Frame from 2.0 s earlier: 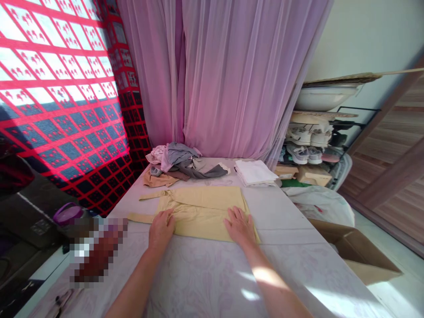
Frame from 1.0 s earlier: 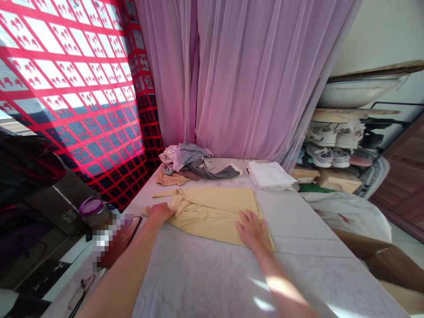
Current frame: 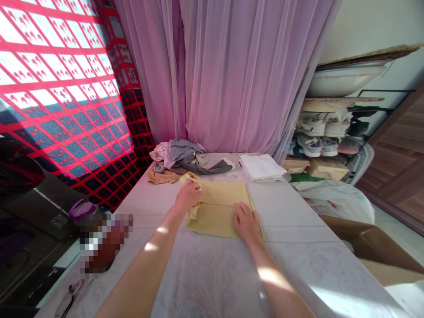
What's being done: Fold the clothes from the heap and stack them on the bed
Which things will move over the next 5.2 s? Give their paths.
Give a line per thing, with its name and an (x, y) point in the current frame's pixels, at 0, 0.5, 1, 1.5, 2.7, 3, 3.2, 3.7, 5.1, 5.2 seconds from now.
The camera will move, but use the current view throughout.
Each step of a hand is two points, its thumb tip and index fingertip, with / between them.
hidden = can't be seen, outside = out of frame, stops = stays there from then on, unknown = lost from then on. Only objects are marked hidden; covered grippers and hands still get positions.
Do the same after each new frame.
yellow garment with straps: (219, 208) (226, 202) (225, 208) (221, 214) (213, 196) (211, 205) stops
left hand: (198, 193)/(198, 193) (236, 208)/(237, 204) (205, 201)/(202, 203) (198, 210)/(198, 210) (187, 199)/(186, 204) (184, 212)/(183, 219) (193, 202)/(188, 210) (189, 207)/(186, 203) (184, 215)/(182, 208) (183, 215)/(182, 208)
right hand: (235, 214)/(235, 205) (246, 209)/(243, 200) (245, 211)/(251, 204) (239, 207)/(242, 207) (232, 207)/(231, 213) (236, 212)/(236, 215) (233, 212)/(236, 215) (238, 211)/(239, 205) (239, 220)/(235, 217) (239, 219)/(236, 217)

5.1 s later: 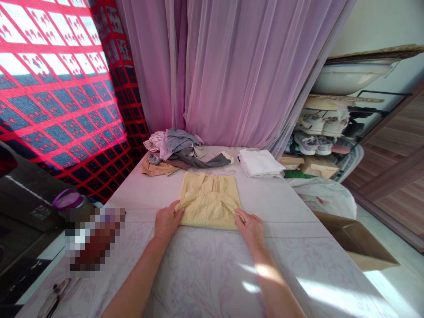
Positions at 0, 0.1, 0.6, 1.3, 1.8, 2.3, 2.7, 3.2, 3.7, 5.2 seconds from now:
left hand: (181, 209)/(179, 202) (180, 209)/(179, 202) (180, 208)/(180, 208) (180, 212)/(181, 209) (180, 218)/(180, 205) (191, 221)/(192, 209) (192, 221)/(192, 209) (192, 221)/(192, 207) (197, 227)/(199, 215) (175, 214)/(178, 206)
right hand: (237, 215)/(233, 211) (238, 214)/(234, 212) (224, 214)/(224, 206) (189, 195)/(187, 198) (184, 195)/(186, 195) (182, 194)/(180, 190) (181, 185)/(182, 181) (193, 174)/(192, 171) (201, 174)/(201, 172) (239, 210)/(239, 206)

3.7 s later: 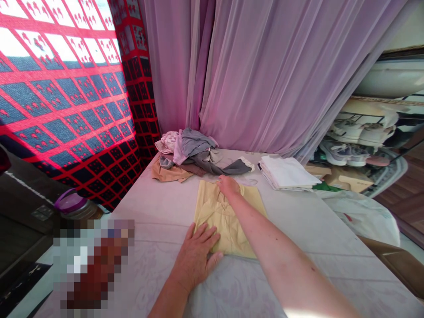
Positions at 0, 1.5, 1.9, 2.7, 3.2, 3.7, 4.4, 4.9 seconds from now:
left hand: (221, 254)/(221, 236) (194, 233)/(196, 222) (245, 237)/(245, 223) (256, 248)/(253, 224) (265, 237)/(252, 216) (266, 241)/(255, 217) (264, 241)/(254, 218) unknown
right hand: (218, 182)/(217, 179) (271, 234)/(268, 227) (252, 197)/(247, 194) (242, 190)/(241, 184) (241, 188)/(241, 183) (239, 188)/(237, 184) (239, 199)/(241, 189) (237, 187)/(243, 186)

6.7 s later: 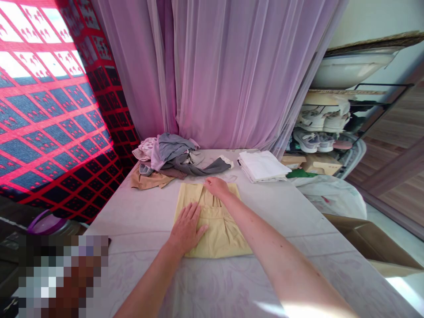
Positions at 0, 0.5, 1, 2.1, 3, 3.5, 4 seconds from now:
right hand: (205, 182)/(205, 183) (202, 182)/(204, 180) (206, 188)/(203, 185) (196, 201)/(194, 193) (197, 189)/(198, 182) (212, 185)/(213, 179) (214, 196)/(216, 188)

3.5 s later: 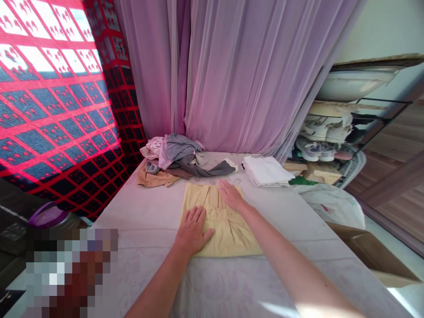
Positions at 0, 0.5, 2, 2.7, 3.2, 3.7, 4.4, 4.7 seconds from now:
left hand: (213, 229)/(206, 211) (212, 229)/(208, 212) (207, 246)/(210, 235) (237, 256)/(233, 234) (203, 252)/(197, 225) (177, 251)/(191, 243) (181, 247)/(197, 231) (180, 242)/(192, 232)
right hand: (218, 187)/(218, 181) (219, 198)/(220, 190) (262, 244)/(257, 247) (251, 244)/(247, 224) (240, 256)/(241, 228) (251, 254)/(238, 240) (251, 250)/(239, 239) (260, 249)/(244, 240)

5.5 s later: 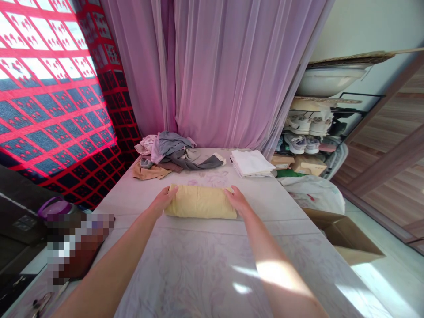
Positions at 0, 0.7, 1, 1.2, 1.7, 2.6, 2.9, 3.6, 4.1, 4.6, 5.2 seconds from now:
left hand: (179, 186)/(178, 190) (169, 197)/(168, 197) (173, 187)/(172, 196) (171, 188)/(172, 195) unknown
right hand: (225, 191)/(230, 186) (229, 198)/(231, 193) (229, 189)/(231, 189) (229, 192)/(228, 189) (229, 188)/(230, 188) (209, 202)/(211, 193) (209, 202)/(211, 193) (210, 202)/(210, 194) (200, 205)/(199, 197) (212, 202)/(213, 194) (205, 200)/(205, 193)

